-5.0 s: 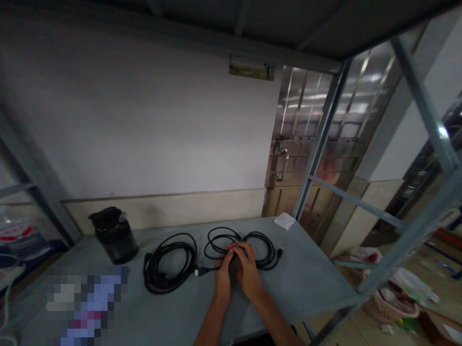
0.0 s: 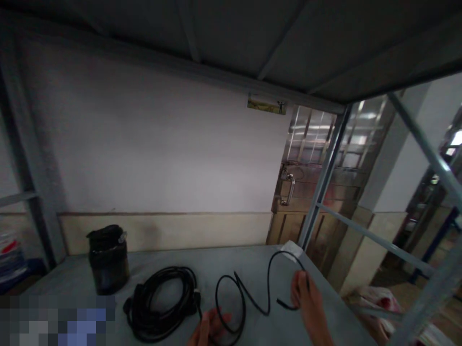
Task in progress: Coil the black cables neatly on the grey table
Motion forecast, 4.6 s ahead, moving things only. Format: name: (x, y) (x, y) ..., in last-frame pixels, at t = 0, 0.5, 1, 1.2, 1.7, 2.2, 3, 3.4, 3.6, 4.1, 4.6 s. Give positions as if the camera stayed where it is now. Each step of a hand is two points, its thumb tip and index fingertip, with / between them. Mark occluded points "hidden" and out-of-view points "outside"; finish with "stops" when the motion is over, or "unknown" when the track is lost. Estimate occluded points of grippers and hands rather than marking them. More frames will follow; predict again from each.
black cable: (249, 293) (288, 297) (226, 297) (232, 300) (204, 288) (169, 288) (247, 298) (239, 279) (243, 283) stops
black cable: (163, 305) (163, 305) (163, 305) (163, 305) (163, 305) (198, 306) (245, 307) (238, 287) (243, 289) hidden hidden
right hand: (302, 273)/(295, 291) (387, 224)/(370, 232) (215, 345)/(212, 322) outside/(212, 314) (188, 339)/(181, 324) outside/(147, 322) outside/(247, 319) (235, 317)/(241, 294) (254, 272)/(257, 267) outside outside

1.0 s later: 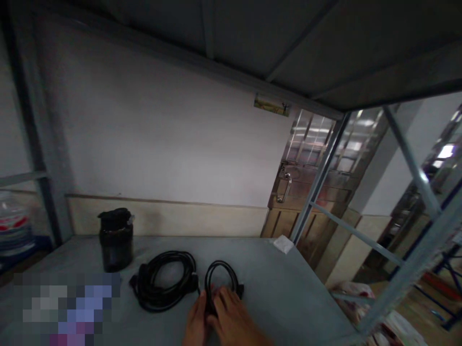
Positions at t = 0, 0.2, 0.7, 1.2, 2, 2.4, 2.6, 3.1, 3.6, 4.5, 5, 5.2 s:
black cable: (222, 279) (228, 282) (204, 269) (172, 268) (241, 282) (235, 266) (238, 268) stops
black cable: (165, 283) (165, 283) (165, 283) (199, 285) (240, 288) (236, 270) (242, 272) hidden hidden hidden hidden hidden
right hand: (212, 317)/(210, 298) (211, 319)/(210, 292) (190, 309)/(184, 297) (148, 318)/(153, 294) (237, 320)/(241, 298) (231, 296)/(236, 277) (250, 258)/(252, 254) outside outside outside outside outside

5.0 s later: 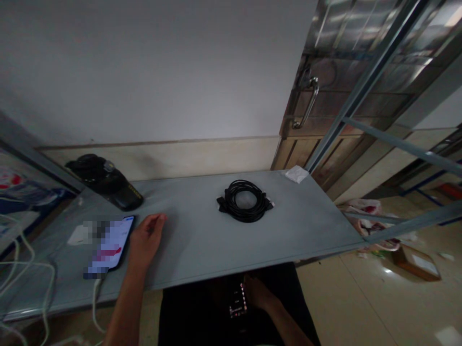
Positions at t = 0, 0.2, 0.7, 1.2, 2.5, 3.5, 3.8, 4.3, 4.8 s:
left hand: (164, 217)/(165, 218) (164, 217)/(165, 218) (164, 217)/(164, 218) (164, 217)/(165, 218) (166, 219)/(167, 219) (179, 228)/(180, 228) (199, 249)/(200, 245) stops
right hand: (244, 292)/(241, 291) (243, 288)/(239, 285) (243, 301)/(239, 282) (243, 305)/(235, 292) (251, 302)/(246, 300) (253, 288)/(247, 289) (265, 302)/(256, 297) (252, 232)/(251, 218) (240, 217)/(248, 209)

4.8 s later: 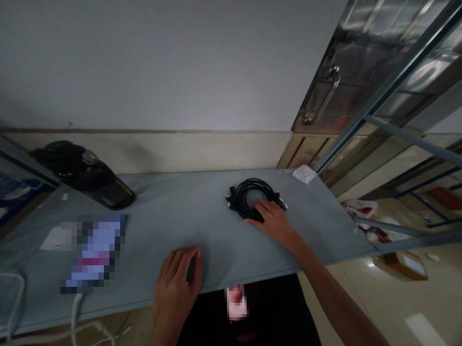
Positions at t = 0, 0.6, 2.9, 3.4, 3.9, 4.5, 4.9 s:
black cable: (254, 197) (282, 180) (245, 269) (221, 270) (178, 262) (196, 211) (190, 208)
black cable: (253, 202) (271, 199) hidden hidden hidden hidden hidden
right hand: (246, 221)/(254, 211) (283, 182)/(282, 187) outside/(457, 298) (293, 278)/(277, 260) (187, 284)/(178, 278) (196, 226)/(192, 218) (199, 217)/(203, 197)

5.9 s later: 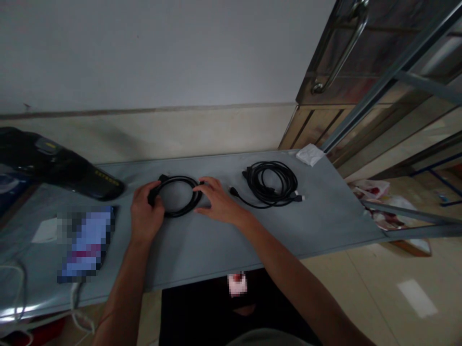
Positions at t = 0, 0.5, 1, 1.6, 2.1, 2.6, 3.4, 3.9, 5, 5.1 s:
black cable: hidden hidden hidden (274, 183) (326, 196) (194, 213) (231, 216) (252, 236) (182, 211) (184, 210)
left hand: (160, 197)/(162, 183) (171, 194)/(171, 188) (166, 195)/(169, 189) (165, 198)/(169, 192) (166, 200)/(168, 194) (170, 209)/(182, 213) (139, 198)/(141, 189) (148, 198)/(151, 190) (172, 206)/(167, 186) (173, 206)/(168, 186)
right hand: (194, 211)/(191, 193) (202, 196)/(198, 192) (258, 209)/(261, 191) (287, 200)/(286, 197) (308, 187)/(303, 198) (178, 234)/(182, 232) outside/(419, 186) outside (170, 250)/(175, 239) (170, 248)/(173, 231)

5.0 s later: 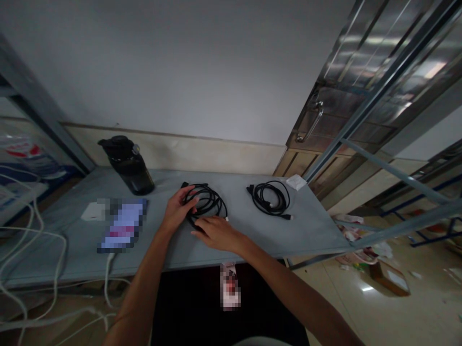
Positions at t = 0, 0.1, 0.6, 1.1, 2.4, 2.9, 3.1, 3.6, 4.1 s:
black cable: (206, 205) (207, 204) (206, 199) (198, 199) (195, 187) stops
left hand: (202, 199)/(195, 187) (202, 199)/(196, 187) (194, 192)/(194, 183) (184, 195)/(182, 190) (204, 200)/(202, 199) (203, 200)/(201, 199) (203, 201)/(202, 199) (202, 200)/(201, 199) (212, 205)/(210, 202)
right hand: (192, 234)/(195, 228) (191, 234)/(195, 221) (200, 219)/(198, 220) (196, 218)/(201, 205) (216, 210)/(215, 208) (268, 210)/(270, 202) (270, 210)/(269, 204) (283, 205)/(279, 202) (277, 207)/(280, 206)

